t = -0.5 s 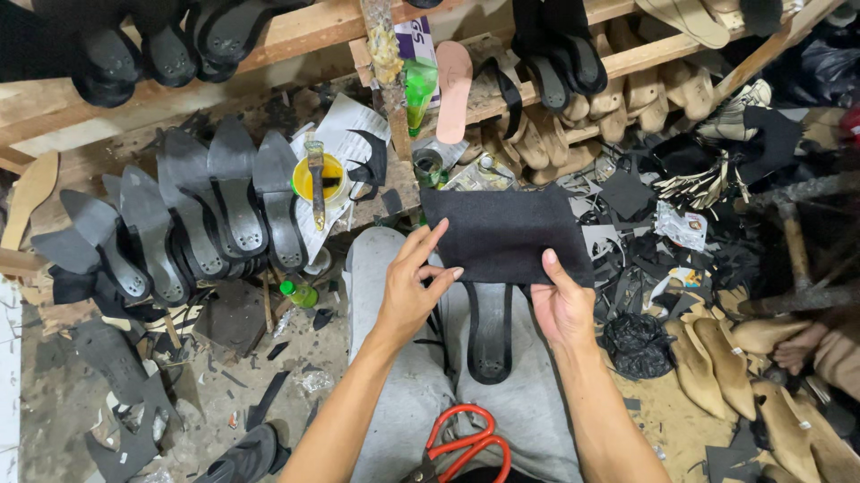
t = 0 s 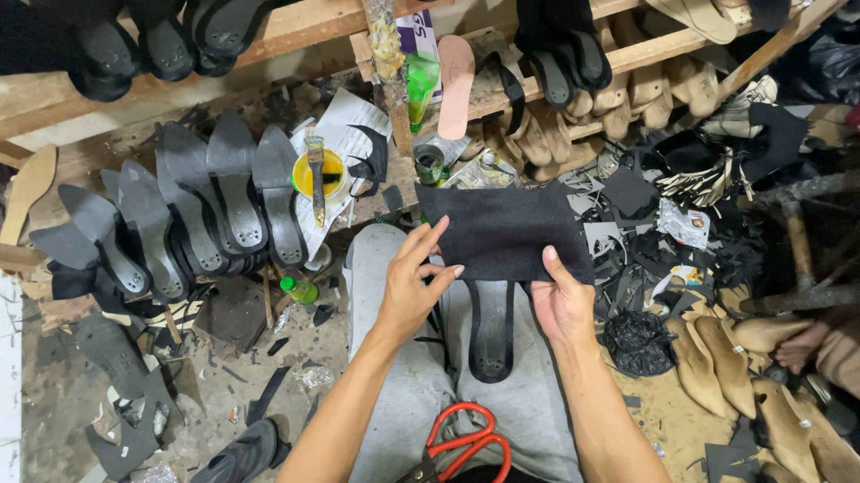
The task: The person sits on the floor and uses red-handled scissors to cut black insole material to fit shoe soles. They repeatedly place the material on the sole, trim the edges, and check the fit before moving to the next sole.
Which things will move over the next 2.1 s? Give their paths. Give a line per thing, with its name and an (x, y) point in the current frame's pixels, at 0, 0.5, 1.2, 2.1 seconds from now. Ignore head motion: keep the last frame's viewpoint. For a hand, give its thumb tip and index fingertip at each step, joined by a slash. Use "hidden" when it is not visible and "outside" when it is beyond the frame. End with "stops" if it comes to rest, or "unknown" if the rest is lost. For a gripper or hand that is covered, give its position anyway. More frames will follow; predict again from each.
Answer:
black fabric piece: (504, 233) (498, 231) (495, 230) (464, 238)
black shoe sole: (492, 325) (492, 325) (496, 316) (477, 303)
left hand: (458, 270)/(448, 221) (459, 267)/(446, 215) (494, 319)/(472, 293) (478, 302)/(477, 297)
right hand: (550, 251)/(551, 228) (530, 260)/(529, 236) (511, 265)/(522, 242) (417, 167)/(445, 84)

